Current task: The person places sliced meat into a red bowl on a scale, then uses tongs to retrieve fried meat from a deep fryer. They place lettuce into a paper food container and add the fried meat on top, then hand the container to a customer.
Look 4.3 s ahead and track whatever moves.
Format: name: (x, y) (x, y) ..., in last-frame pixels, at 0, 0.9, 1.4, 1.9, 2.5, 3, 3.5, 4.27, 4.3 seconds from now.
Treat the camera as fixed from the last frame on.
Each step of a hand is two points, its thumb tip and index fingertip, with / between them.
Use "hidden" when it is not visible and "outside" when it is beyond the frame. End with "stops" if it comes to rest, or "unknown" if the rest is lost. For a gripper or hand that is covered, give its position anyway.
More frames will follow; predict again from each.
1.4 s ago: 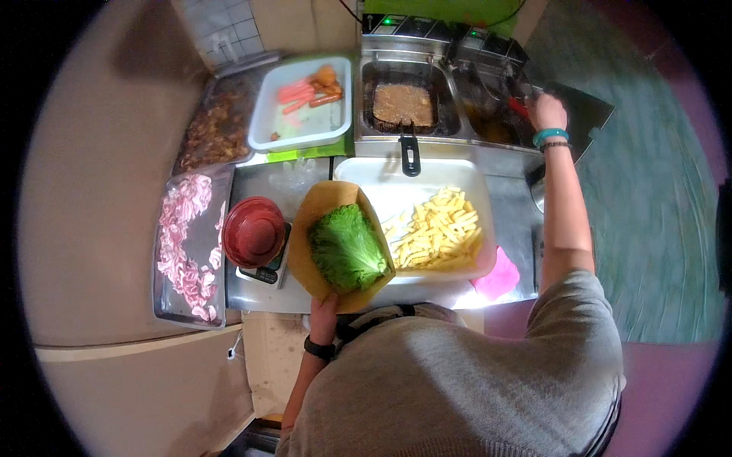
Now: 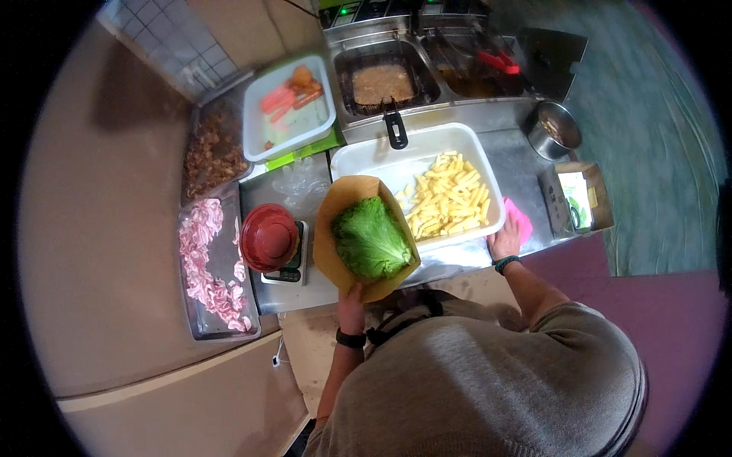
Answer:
brown paper food container lined with lettuce: (366, 239) (358, 255) (352, 260) (361, 244) (363, 236) (356, 240) (350, 218) (347, 187) (348, 186)
wire fryer basket with black handle: (381, 83) (381, 83) (381, 83) (381, 83) (381, 83) (381, 83) (382, 83) (382, 58) (386, 63)
batch of fried meat slices: (381, 85) (381, 85) (381, 85) (381, 85) (381, 85) (381, 85) (382, 84) (379, 55) (383, 61)
left hand: (360, 288)/(357, 275) (359, 311)/(356, 300) (361, 309)/(354, 302) (363, 297)/(359, 287) (365, 282)/(358, 275) (354, 282)/(354, 275) (350, 263)/(348, 257) (339, 231)/(336, 223) (338, 231)/(336, 223)
right hand: (491, 228)/(498, 212) (494, 225)/(500, 211) (494, 225)/(499, 212) (493, 226)/(499, 211) (486, 232)/(494, 211) (457, 151)/(448, 153) (389, 127)/(384, 132) (420, 131)/(411, 135) (421, 129)/(412, 134)

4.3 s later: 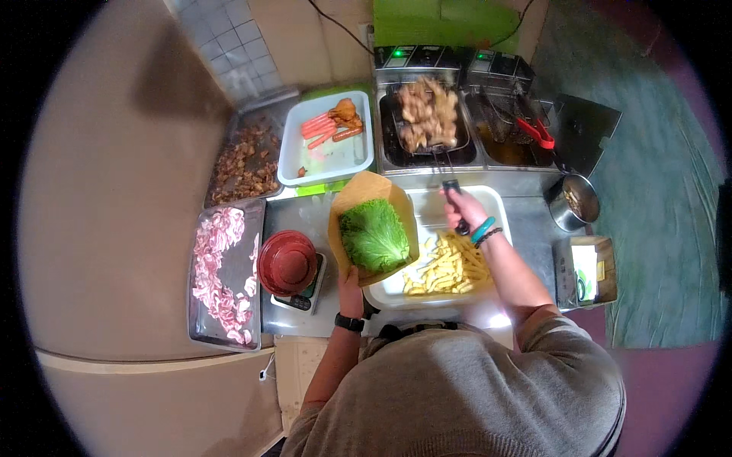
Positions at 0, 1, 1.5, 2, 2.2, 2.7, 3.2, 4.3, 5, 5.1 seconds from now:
metal tongs with red handle: (519, 121) (519, 121) (523, 113) (458, 137) (442, 142) (453, 131) (448, 119) (441, 135) (446, 133) (452, 127)
wire fryer basket with black handle: (429, 115) (417, 135) stops
batch of fried meat slices: (428, 114) (422, 143) (422, 143) (422, 143) (418, 138) (410, 142) stops
right hand: (452, 189)/(443, 192) (445, 168)/(449, 187) (537, 128)/(545, 122) (492, 146)/(495, 133) (468, 152)/(475, 143) (491, 132)/(491, 122) (481, 122)/(485, 114) (472, 140)/(474, 130) (484, 137)/(483, 128) (493, 133)/(492, 122)

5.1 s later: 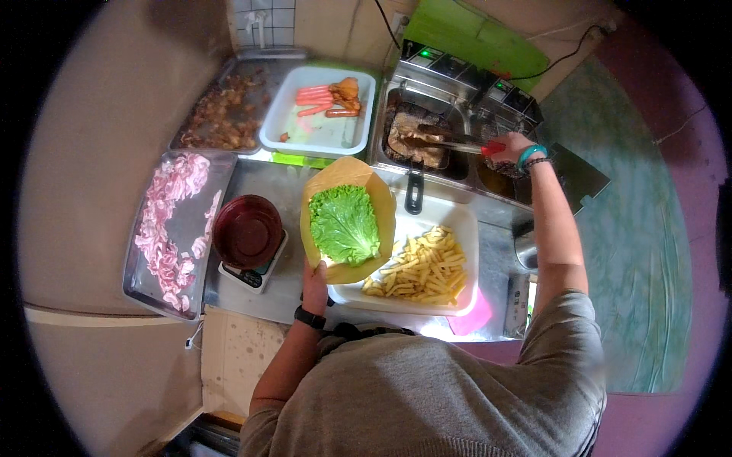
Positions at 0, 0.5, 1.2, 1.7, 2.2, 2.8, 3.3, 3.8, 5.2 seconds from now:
metal tongs with red handle: (454, 141) (451, 135) (449, 141) (440, 141) (435, 149) (440, 144) (446, 141) (459, 149) (428, 146)
right hand: (491, 159)/(492, 148) (482, 138)/(486, 134) (489, 158)/(489, 150) (469, 160)/(473, 150) (454, 165)/(462, 159) (454, 163)/(461, 163) (472, 162)/(476, 153) (489, 168)/(489, 154) (440, 164)/(450, 162)

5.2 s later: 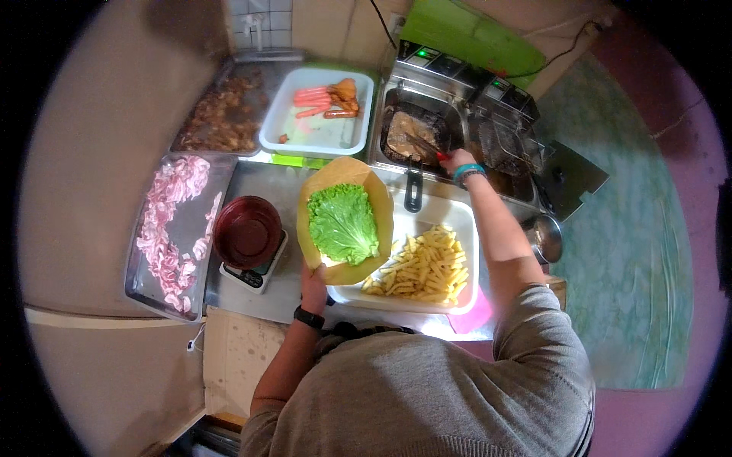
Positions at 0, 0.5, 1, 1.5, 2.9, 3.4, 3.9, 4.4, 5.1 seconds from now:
metal tongs with red handle: (427, 146) (440, 141) (446, 153) stops
right hand: (439, 164)/(449, 161) (470, 173)/(478, 162) (459, 188)/(472, 192) (456, 189)/(468, 194) stops

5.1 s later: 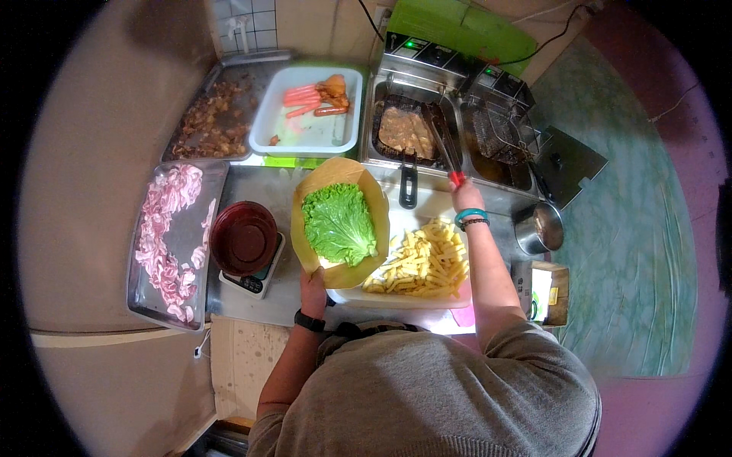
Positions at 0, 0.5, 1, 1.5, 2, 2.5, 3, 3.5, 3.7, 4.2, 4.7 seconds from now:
brown paper food container lined with lettuce: (340, 223) (357, 217) (373, 214) (378, 214) (365, 219) (364, 220) (364, 219) (357, 220) (358, 217) (366, 216) (365, 214)
metal tongs with red handle: (445, 145) (433, 164) (469, 139) (481, 160) (470, 156) (483, 159) (531, 139) (534, 155) stops
wire fryer basket with black handle: (408, 130) (408, 130) (408, 130) (408, 130) (408, 130) (408, 130) (408, 130) (435, 136) (440, 135) (458, 120) (456, 127)
batch of fried meat slices: (407, 134) (407, 134) (407, 134) (407, 134) (407, 134) (407, 134) (407, 134) (433, 140) (438, 141) (455, 118) (448, 134)
left hand: (320, 270)/(319, 258) (331, 272)/(324, 249) (357, 243)/(344, 220) (358, 249)/(344, 227) (342, 268)/(335, 245) (340, 267)/(335, 248) (339, 267)/(339, 249) (333, 265)/(331, 249) (335, 264)/(333, 245) (338, 256)/(333, 234) (334, 247)/(332, 229)
right hand: (451, 183)/(463, 186) (457, 182)/(461, 177) (474, 173)/(485, 164) (473, 178)/(481, 168) (486, 187)/(497, 189) (495, 187)/(508, 187) (539, 157)/(548, 162) (434, 184)/(419, 186) (435, 175)/(432, 179) (460, 188)/(449, 186) (462, 194)/(450, 192)

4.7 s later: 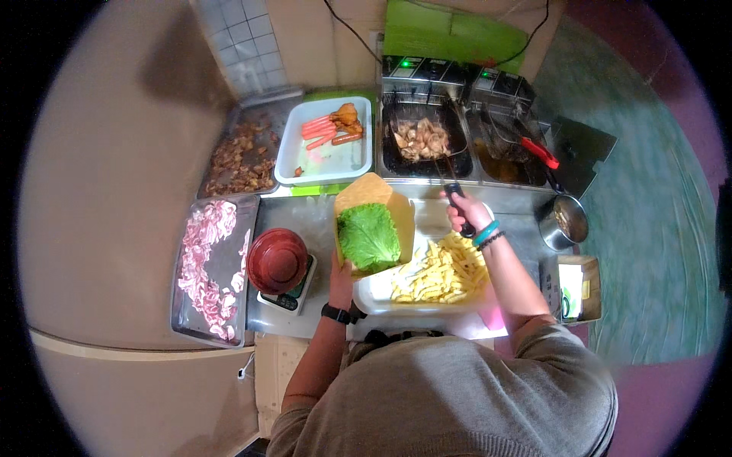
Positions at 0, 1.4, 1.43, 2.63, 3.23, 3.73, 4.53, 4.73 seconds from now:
wire fryer basket with black handle: (428, 131) (428, 128) (428, 127) (423, 136) (423, 142) (426, 119) (369, 191) (369, 187)
batch of fried meat slices: (422, 139) (422, 135) (423, 134) (416, 143) (418, 153) (419, 139) (373, 215) (371, 229)
left hand: (348, 262)/(345, 246) (351, 259)/(347, 244) (351, 259)/(347, 244) (351, 254)/(349, 243) (351, 256)/(346, 241) (351, 256)/(348, 242) (339, 251)/(348, 244) (338, 250)/(346, 244)
right hand: (455, 193)/(444, 193) (459, 203)/(448, 202) (457, 205)/(446, 204) (457, 203)/(446, 203) (457, 206)/(447, 206) (456, 227)/(445, 223) (438, 265)/(439, 251) (441, 265)/(441, 251)

